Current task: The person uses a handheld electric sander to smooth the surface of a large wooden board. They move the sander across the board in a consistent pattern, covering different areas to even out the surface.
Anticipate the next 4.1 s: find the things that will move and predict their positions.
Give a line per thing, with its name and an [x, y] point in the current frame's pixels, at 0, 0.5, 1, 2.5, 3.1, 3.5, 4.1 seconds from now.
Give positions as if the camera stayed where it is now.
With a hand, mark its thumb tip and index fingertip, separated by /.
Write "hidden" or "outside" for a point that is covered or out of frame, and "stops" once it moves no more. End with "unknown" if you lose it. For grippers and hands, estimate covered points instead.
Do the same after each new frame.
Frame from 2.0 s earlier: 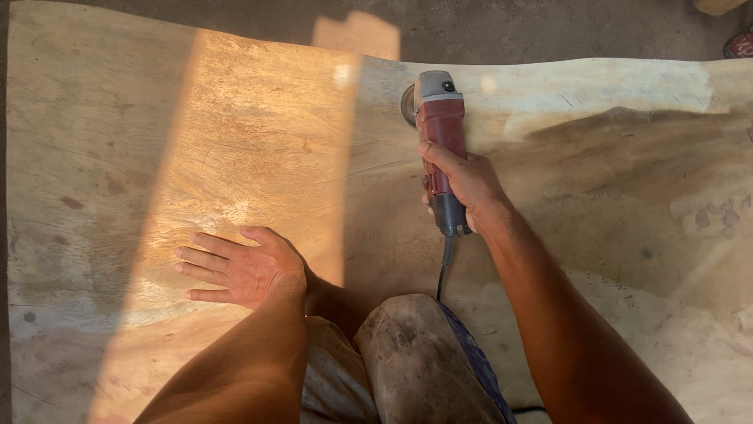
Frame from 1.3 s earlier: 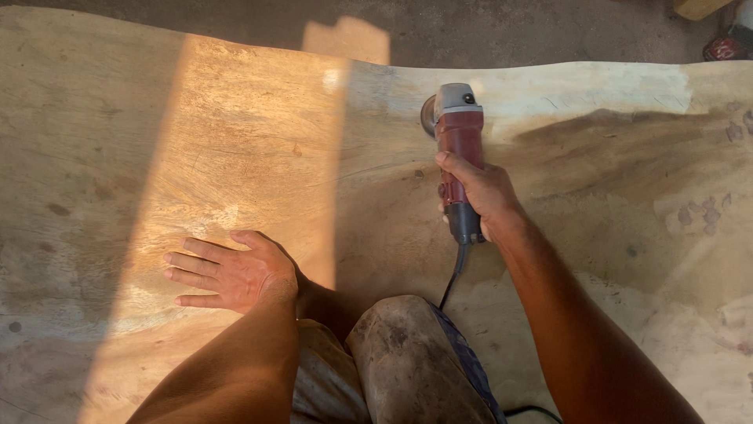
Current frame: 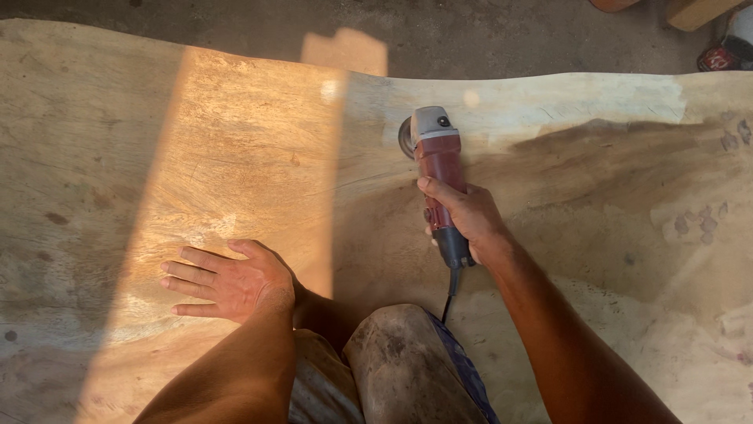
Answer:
red corded electric sander: [440, 179] [532, 178] [527, 187] [557, 180] [513, 202] [631, 191] [445, 187]
right hand: [426, 183]/[433, 196] [511, 172]/[511, 189] [512, 188]/[514, 201] [539, 176]/[536, 190] [499, 204]/[499, 216] [611, 177]/[608, 192] [433, 192]/[437, 201]

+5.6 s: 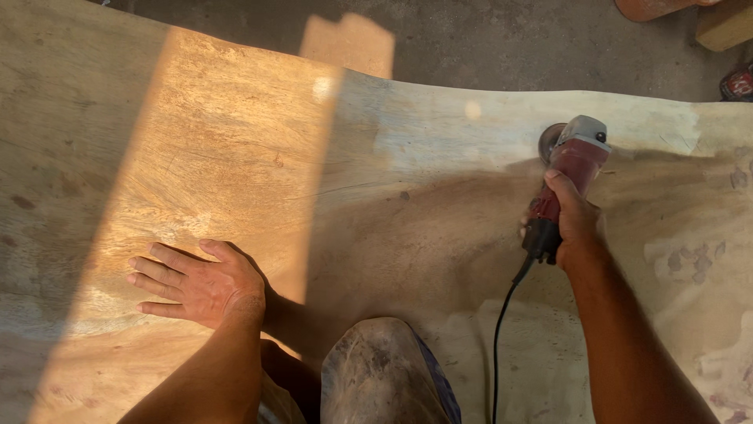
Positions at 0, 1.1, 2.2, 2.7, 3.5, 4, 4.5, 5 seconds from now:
red corded electric sander: [566, 185] [424, 177] [329, 150] [257, 141] [300, 108] [263, 90] [116, 95] [280, 91]
left hand: [199, 242]/[142, 244] outside outside outside outside outside outside outside
right hand: [546, 174]/[542, 190] [399, 168]/[408, 185] [300, 137]/[318, 160] [227, 128]/[249, 154] [270, 90]/[295, 119] [227, 76]/[265, 107] [80, 89]/[122, 113] [248, 72]/[276, 101]

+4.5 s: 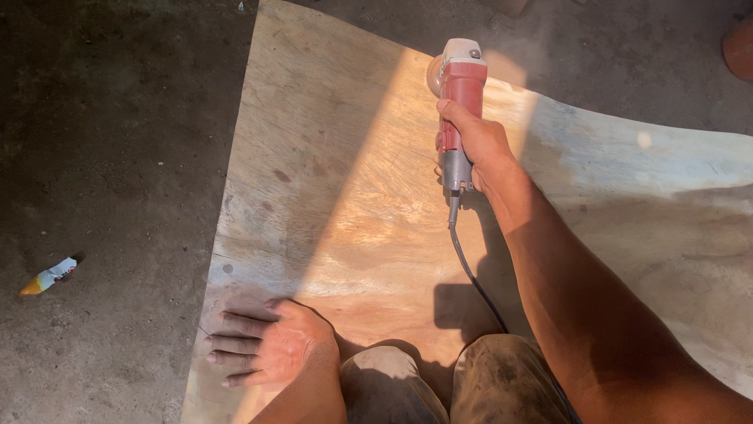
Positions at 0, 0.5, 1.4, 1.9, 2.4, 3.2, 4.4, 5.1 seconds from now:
red corded electric sander: [460, 112] [557, 123] [576, 133] [507, 109] [456, 89] [452, 83] [586, 26] [616, 39]
right hand: [444, 105]/[446, 125] [543, 106]/[537, 129] [561, 110]/[552, 134] [492, 95]/[489, 117] [436, 77]/[439, 99] [433, 70]/[437, 94] outside/[550, 30] [618, 1]/[578, 46]

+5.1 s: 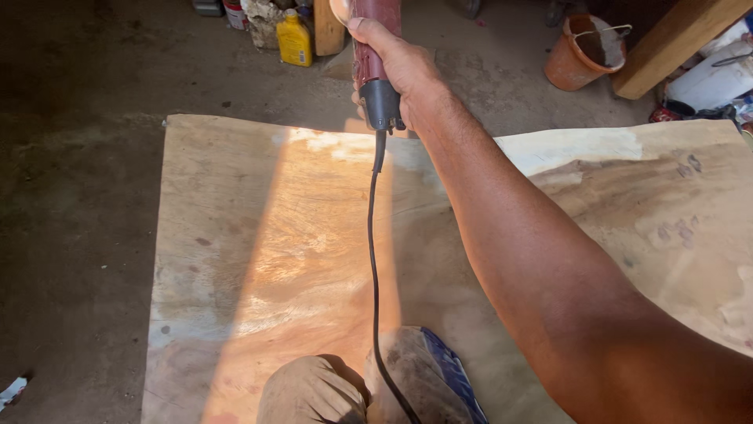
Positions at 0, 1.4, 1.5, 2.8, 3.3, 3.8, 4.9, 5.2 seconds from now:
red corded electric sander: [375, 49] [258, 98] [252, 99] [206, 88] [189, 95] [185, 91] [161, 81] [141, 83]
left hand: [394, 329]/[400, 343] [103, 389]/[62, 423] [103, 389]/[64, 422] [107, 382]/[66, 414] [100, 382]/[60, 415] [102, 379]/[63, 413] [97, 382]/[57, 416] [100, 379]/[57, 415]
right hand: [352, 24]/[362, 58] [233, 89]/[253, 104] [228, 89]/[248, 103] [179, 83]/[204, 97] [164, 87]/[188, 100] [155, 87]/[180, 101] [133, 81]/[162, 94] [113, 77]/[142, 88]

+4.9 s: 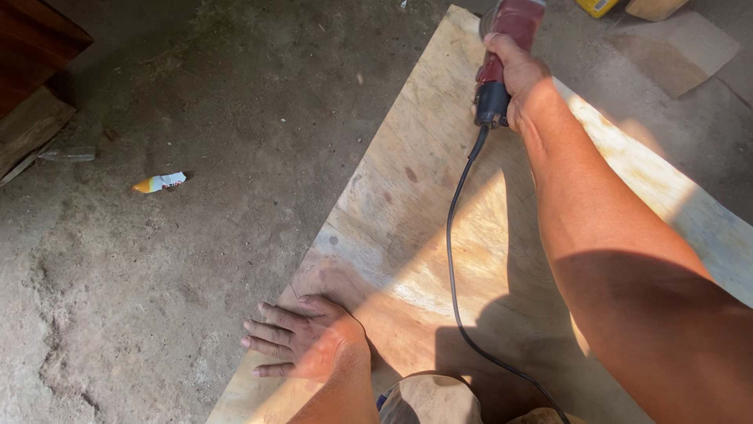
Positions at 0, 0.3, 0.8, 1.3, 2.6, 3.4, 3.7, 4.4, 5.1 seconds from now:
red corded electric sander: [507, 49] [486, 44] [489, 34] [474, 32] [480, 59] [553, 103] [543, 96] [594, 149] [622, 135]
right hand: [486, 40]/[490, 62] [472, 27]/[477, 48] [470, 13]/[473, 38] [454, 17]/[460, 38] [458, 43]/[464, 67] [535, 83]/[532, 103] [523, 79]/[522, 98] [579, 132]/[571, 152] [610, 111]/[596, 136]

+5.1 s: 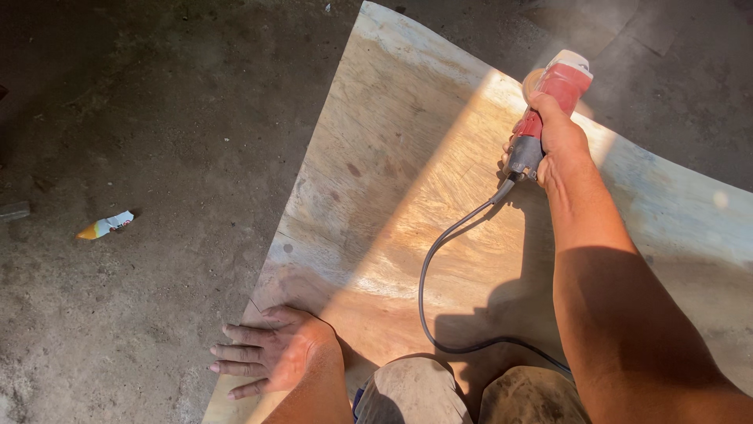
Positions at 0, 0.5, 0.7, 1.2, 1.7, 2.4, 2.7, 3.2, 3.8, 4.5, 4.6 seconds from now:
red corded electric sander: [546, 113] [472, 86] [429, 73] [482, 99] [410, 66] [391, 55] [403, 50] [426, 66] [380, 81] [505, 127] [484, 109]
right hand: [533, 92]/[525, 116] [455, 72]/[459, 94] [407, 62]/[417, 80] [461, 82]/[463, 101] [390, 62]/[402, 81] [373, 51]/[388, 71] [375, 46]/[388, 67] [400, 59]/[408, 80] [362, 74]/[378, 93] [488, 108]/[486, 128] [466, 94]/[467, 113]

